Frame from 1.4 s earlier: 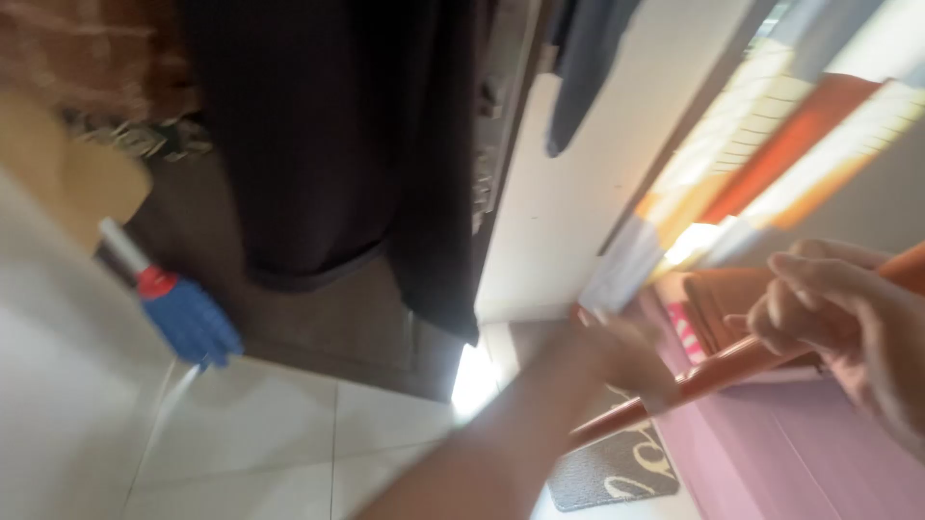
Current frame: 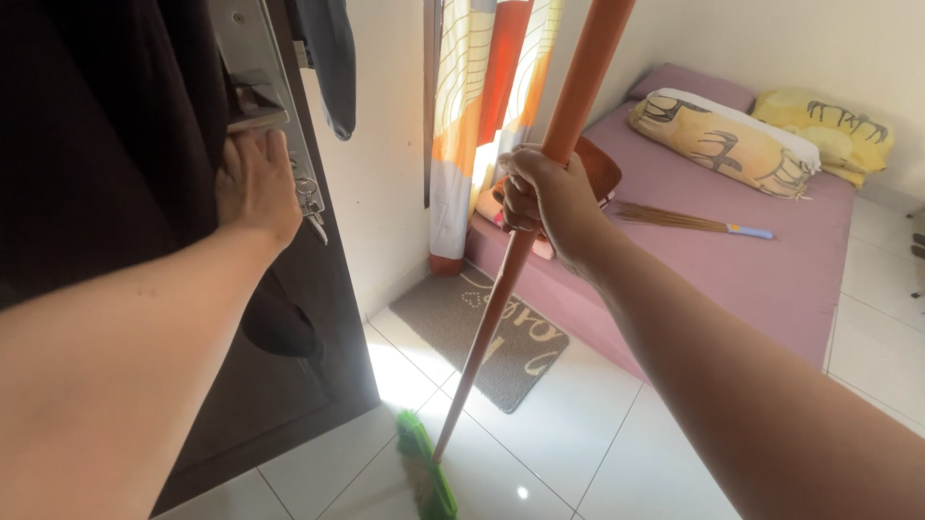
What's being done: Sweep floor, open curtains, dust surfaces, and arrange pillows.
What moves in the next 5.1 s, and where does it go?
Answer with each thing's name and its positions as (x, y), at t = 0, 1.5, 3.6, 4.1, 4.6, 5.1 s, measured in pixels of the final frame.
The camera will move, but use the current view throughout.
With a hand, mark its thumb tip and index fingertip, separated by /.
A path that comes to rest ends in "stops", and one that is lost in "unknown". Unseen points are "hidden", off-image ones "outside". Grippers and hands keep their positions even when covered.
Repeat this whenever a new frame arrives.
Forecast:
green broom with orange handle: (512, 267) (552, 297) (713, 458) (620, 366) (574, 253) (458, 265)
dark brown door: (275, 274) (214, 212) (221, 358) stops
left hand: (287, 189)/(272, 135) (309, 224)/(257, 221) (790, 460)/(773, 453) (570, 361)/(571, 362) (581, 258)/(571, 262) (439, 290)/(438, 284)
right hand: (505, 159)/(543, 185) (527, 176)/(557, 198) unknown

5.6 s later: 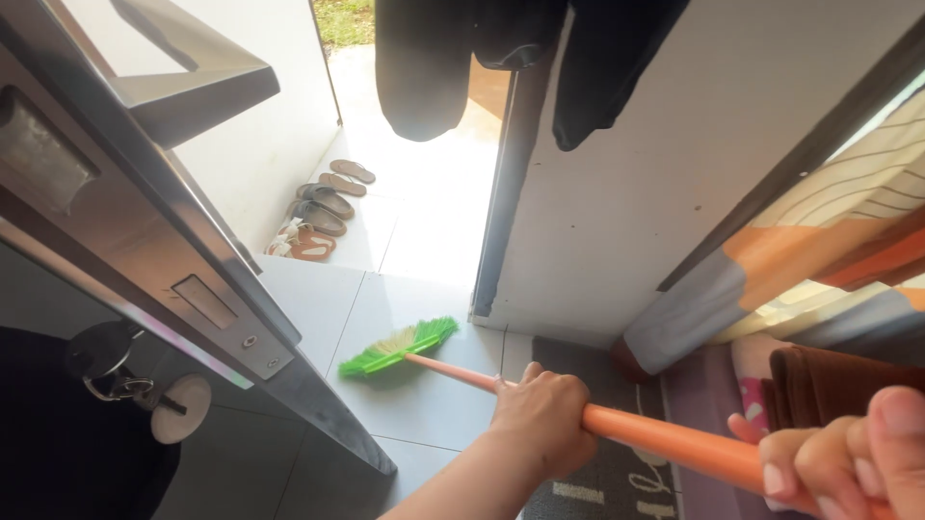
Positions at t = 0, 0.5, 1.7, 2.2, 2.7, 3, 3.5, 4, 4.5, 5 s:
green broom with orange handle: (556, 407) (445, 338) (722, 510) (546, 411) outside (880, 476) (566, 264) (481, 297) (601, 159) (800, 91)
left hand: (574, 432)/(572, 429) (437, 324)/(432, 315) outside (553, 412)/(545, 420) outside outside (564, 295)/(535, 324) (455, 295)/(448, 279) (559, 174)/(543, 150) (820, 139)/(800, 88)
right hand: (890, 411)/(859, 486) (471, 327)/(458, 362) unknown

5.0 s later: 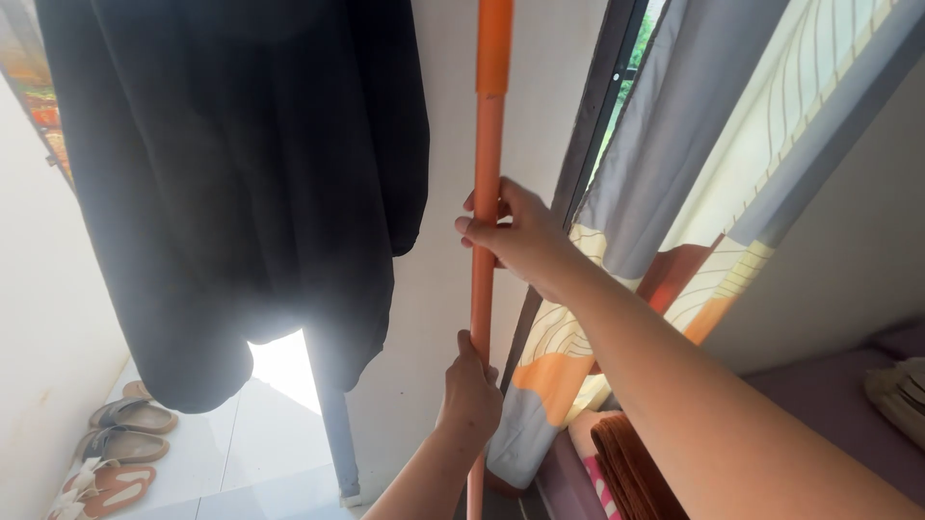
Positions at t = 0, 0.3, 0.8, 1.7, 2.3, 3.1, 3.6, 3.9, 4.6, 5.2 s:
green broom with orange handle: (481, 311) (487, 291) (498, 305) (569, 275) stops
patterned curtain: (708, 217) (708, 217) (708, 217) (708, 217) (708, 217) (708, 217) (708, 217) (708, 217) (751, 213) (713, 217)
left hand: (485, 368)/(466, 332) (487, 330)/(469, 304) (474, 317)/(453, 294) unknown
right hand: (459, 221)/(470, 208) (472, 196)/(478, 183) (482, 189)/(496, 179) outside unknown

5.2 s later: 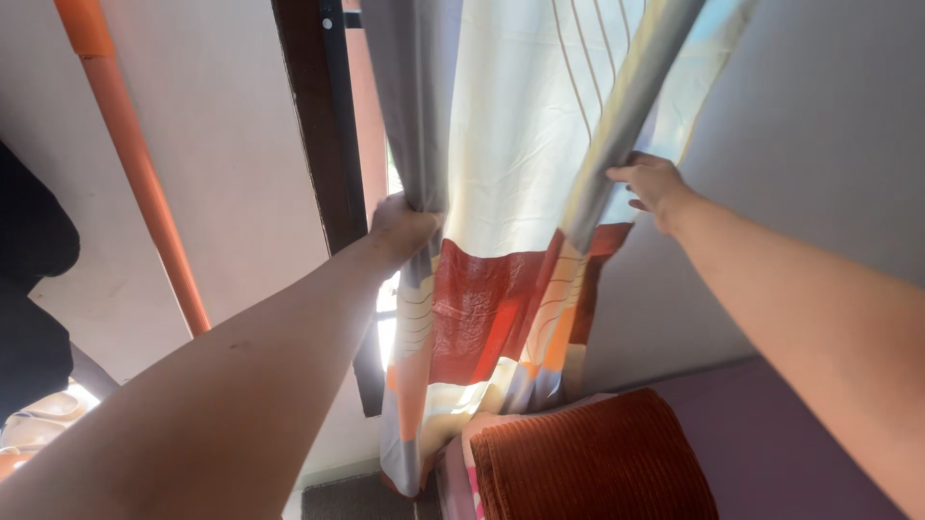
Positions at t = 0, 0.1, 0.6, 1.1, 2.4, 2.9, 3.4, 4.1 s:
patterned curtain: (513, 209) (519, 215) (517, 207) (502, 223) (285, 303) stops
left hand: (439, 220)/(441, 214) (473, 221)/(450, 199) (454, 170)/(428, 165) (344, 267)/(326, 262) unknown
right hand: (613, 171)/(613, 166) (582, 176)/(581, 166) (606, 143)/(615, 141) (645, 207)/(654, 213) unknown

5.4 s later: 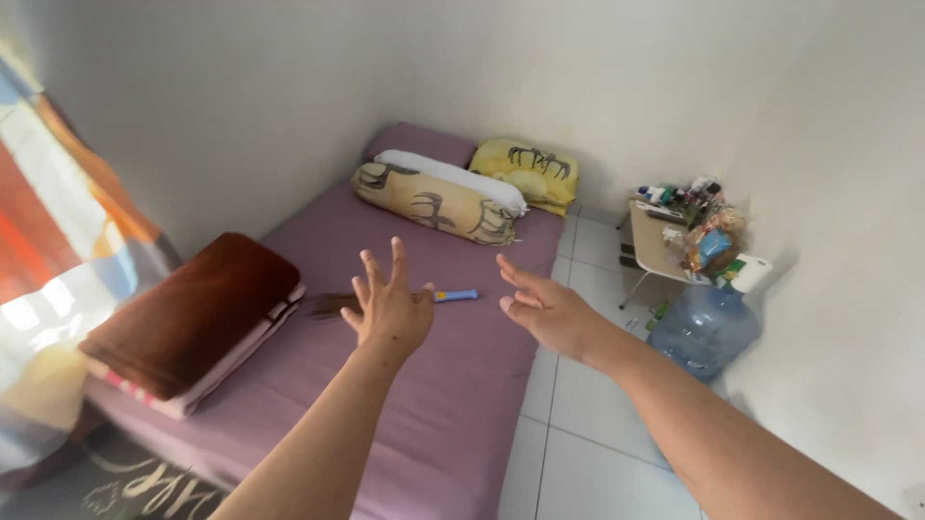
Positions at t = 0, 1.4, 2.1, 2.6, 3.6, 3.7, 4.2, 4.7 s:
stick hand broom with blue handle: (419, 299) (419, 299) (419, 299) (424, 300) (445, 324) (450, 342) (423, 335) (397, 339)
left hand: (430, 289)/(395, 241) (525, 223)/(500, 214) (452, 289)/(435, 282) (440, 312)/(424, 307) (434, 343)/(418, 345) (428, 357)/(412, 357) (422, 386)/(405, 396) (419, 387)/(403, 397)
right hand: (500, 305)/(498, 259) (551, 204)/(538, 191) (455, 284)/(444, 271) (460, 302)/(450, 289) (480, 323)/(465, 315) (487, 330)/(470, 327) (460, 333)/(443, 327) (430, 340)/(415, 336)

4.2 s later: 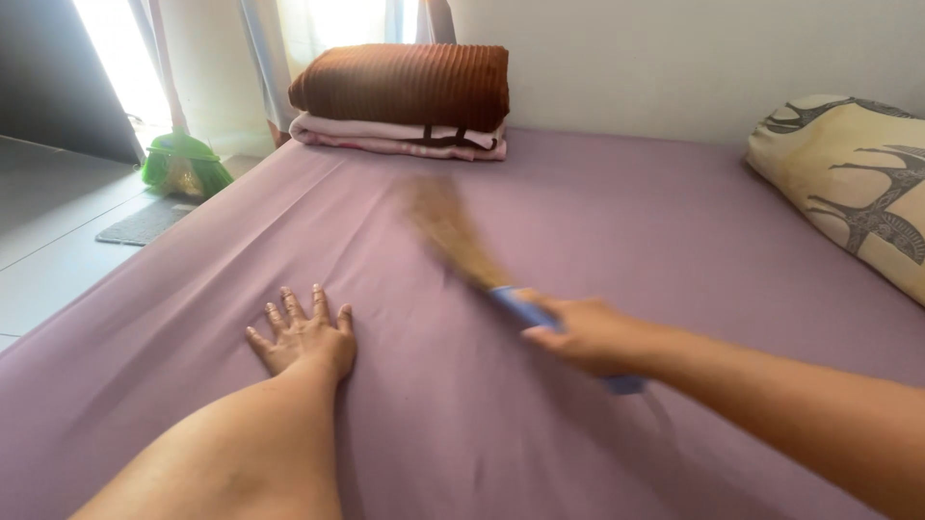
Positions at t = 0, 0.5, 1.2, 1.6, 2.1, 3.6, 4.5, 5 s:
stick hand broom with blue handle: (484, 274) (441, 224) (510, 255) (636, 283) (839, 329) outside (620, 240) (290, 320)
left hand: (346, 311)/(316, 286) (339, 304)/(308, 279) (341, 307)/(313, 280) (468, 171)/(440, 134) (549, 239)/(533, 198) (672, 377)/(654, 335) (453, 285)/(435, 258) (142, 368)/(118, 334)
right hand: (531, 339)/(523, 293) (443, 252)/(440, 225) (545, 321)/(547, 286) outside/(357, 505) (894, 412)/(896, 370) outside (621, 282)/(639, 283) (360, 368)/(350, 317)

